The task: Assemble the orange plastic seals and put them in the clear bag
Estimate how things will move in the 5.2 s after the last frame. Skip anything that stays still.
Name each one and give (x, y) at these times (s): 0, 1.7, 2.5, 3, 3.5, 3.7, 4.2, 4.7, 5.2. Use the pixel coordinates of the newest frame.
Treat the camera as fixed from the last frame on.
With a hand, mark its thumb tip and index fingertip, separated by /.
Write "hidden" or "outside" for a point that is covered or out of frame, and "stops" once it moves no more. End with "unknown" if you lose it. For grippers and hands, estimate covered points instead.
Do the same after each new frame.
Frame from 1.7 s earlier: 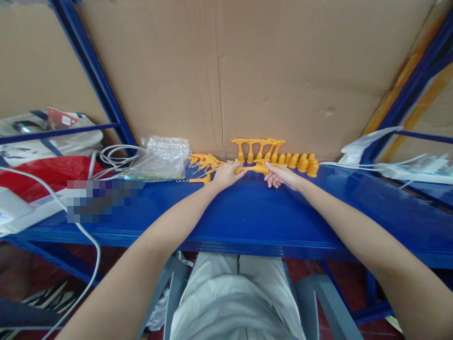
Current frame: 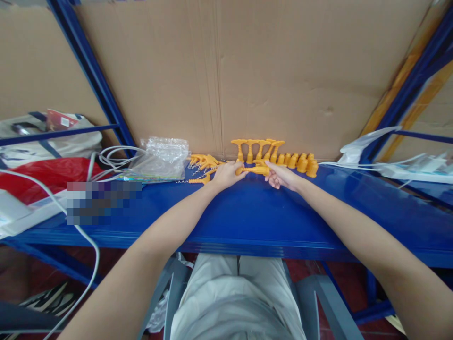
orange T-handle corkscrew with sleeve: (256, 170) hidden (261, 161) (259, 165) stops
orange T-handle with metal spiral: hidden (232, 165) (232, 165) (233, 165) (237, 171) (239, 173) (231, 174) (229, 176) (233, 171)
left hand: (246, 172)/(243, 167) (229, 171)/(228, 161) (225, 170)/(224, 167) (235, 173)/(236, 169) (234, 170)/(235, 169) (239, 172)/(238, 172) (232, 174)/(229, 171) (232, 173)/(229, 175) (235, 165)/(235, 167)

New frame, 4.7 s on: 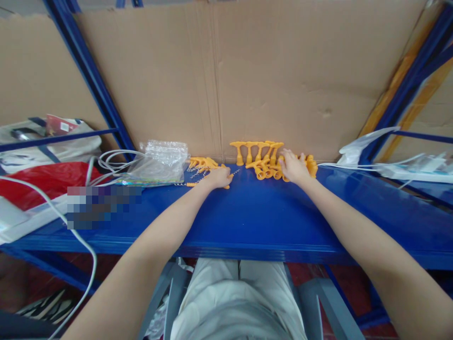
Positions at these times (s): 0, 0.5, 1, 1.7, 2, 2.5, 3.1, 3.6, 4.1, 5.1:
orange T-handle with metal spiral: (229, 178) (232, 173) (235, 176) (235, 172) (238, 169) (238, 169) (238, 170) (237, 171) (242, 171) (242, 171)
orange bell-shaped plastic sleeve: (301, 167) (301, 167) (297, 168) (285, 161) (268, 166) (271, 166) (269, 171) (272, 171) (263, 172) (264, 172)
left hand: (231, 175)/(228, 177) (234, 167)/(234, 169) (234, 175)/(233, 180) (233, 176)/(233, 170) (237, 173)/(237, 167) (236, 173)/(236, 167) (235, 174)/(236, 168) (234, 175)/(236, 169) (240, 174)/(243, 169) (240, 174)/(242, 170)
right hand: (280, 161)/(277, 153) (300, 168)/(301, 164) (297, 167)/(300, 162) (286, 163)/(279, 156) (271, 168)/(263, 163) (274, 168)/(266, 164) (268, 174)/(262, 172) (269, 174)/(263, 171) (263, 173)/(255, 167) (260, 176)/(254, 172)

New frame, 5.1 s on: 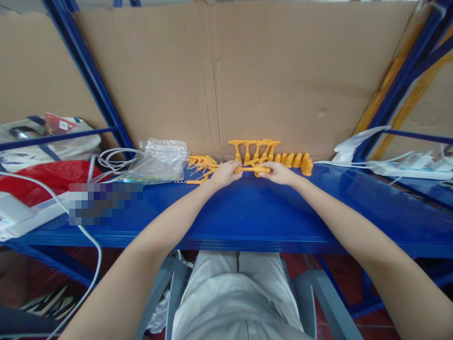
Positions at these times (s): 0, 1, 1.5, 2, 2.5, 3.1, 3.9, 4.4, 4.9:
right hand: (258, 174)/(252, 170) (257, 167)/(260, 168) (261, 156)/(262, 174) (262, 156)/(264, 174) (258, 167)/(262, 170) (261, 158)/(260, 175) (259, 170)/(258, 166) (259, 164)/(261, 172) (261, 162)/(260, 171)

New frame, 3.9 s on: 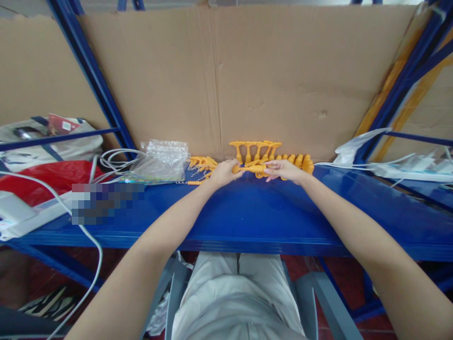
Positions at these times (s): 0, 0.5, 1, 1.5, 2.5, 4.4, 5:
orange T-handle with metal spiral: (239, 169) (241, 171) (241, 170) (244, 159) (244, 164) (244, 167) hidden
orange bell-shaped plastic sleeve: (259, 168) (260, 171) (260, 170) (263, 160) (251, 170) stops
orange T-handle with metal spiral: hidden hidden hidden hidden (219, 172) (229, 180) (232, 165)
orange bell-shaped plastic sleeve: hidden hidden hidden hidden (298, 164) (296, 169) (285, 167)
left hand: (243, 171)/(239, 168) (243, 173)/(240, 170) (243, 173)/(240, 169) (237, 164)/(236, 154) (215, 172)/(217, 167) (221, 180)/(232, 180) (229, 168)/(232, 163)
right hand: (260, 171)/(259, 167) (260, 165)/(262, 173) (262, 163)/(261, 172) (263, 162)/(264, 158) (245, 167)/(253, 165) (291, 173)/(295, 171) unknown

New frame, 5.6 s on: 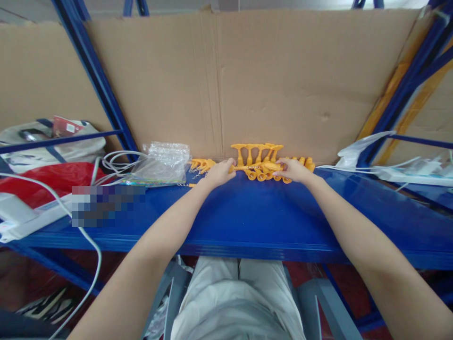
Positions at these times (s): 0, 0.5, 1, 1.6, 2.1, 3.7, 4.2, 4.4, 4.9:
orange T-handle with metal spiral: (236, 168) (237, 170) (239, 171) (239, 172) (238, 172) (239, 180) stops
orange bell-shaped plastic sleeve: (276, 167) (266, 170) (262, 171) (260, 172) (260, 172) (258, 177) stops
left hand: (232, 172)/(234, 166) (233, 173)/(235, 167) (237, 175)/(239, 169) (237, 176)/(239, 169) (237, 175)/(239, 170) (176, 155)/(158, 146) (180, 172)/(162, 169) unknown
right hand: (273, 173)/(273, 165) (268, 176)/(265, 168) (263, 176)/(260, 168) (260, 178)/(257, 170) (259, 178)/(258, 169) (254, 177)/(263, 179) stops

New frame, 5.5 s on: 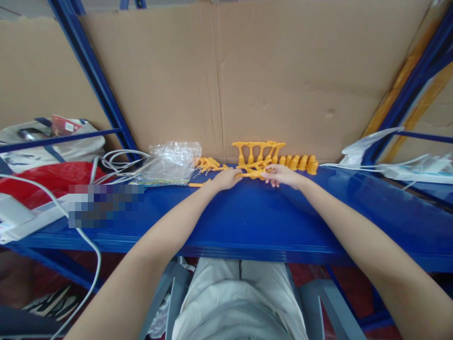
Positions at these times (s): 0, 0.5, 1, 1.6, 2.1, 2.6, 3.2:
orange T-handle with metal spiral: (241, 176) (241, 170) (241, 170) (241, 170) (242, 170) (234, 165) (239, 165)
orange bell-shaped plastic sleeve: (257, 175) (262, 170) (261, 170) (262, 170) (261, 170) (246, 170) (243, 174)
left hand: (241, 177)/(241, 177) (244, 173)/(242, 171) (244, 172)/(240, 171) (244, 173)/(241, 170) (245, 172)/(241, 170) (234, 168)/(234, 163) (236, 167)/(241, 169)
right hand: (258, 176)/(261, 174) (260, 165)/(266, 175) (261, 169)/(264, 173) (263, 162)/(266, 178) (260, 170)/(269, 177) (274, 161)/(278, 167) (310, 160)/(305, 162)

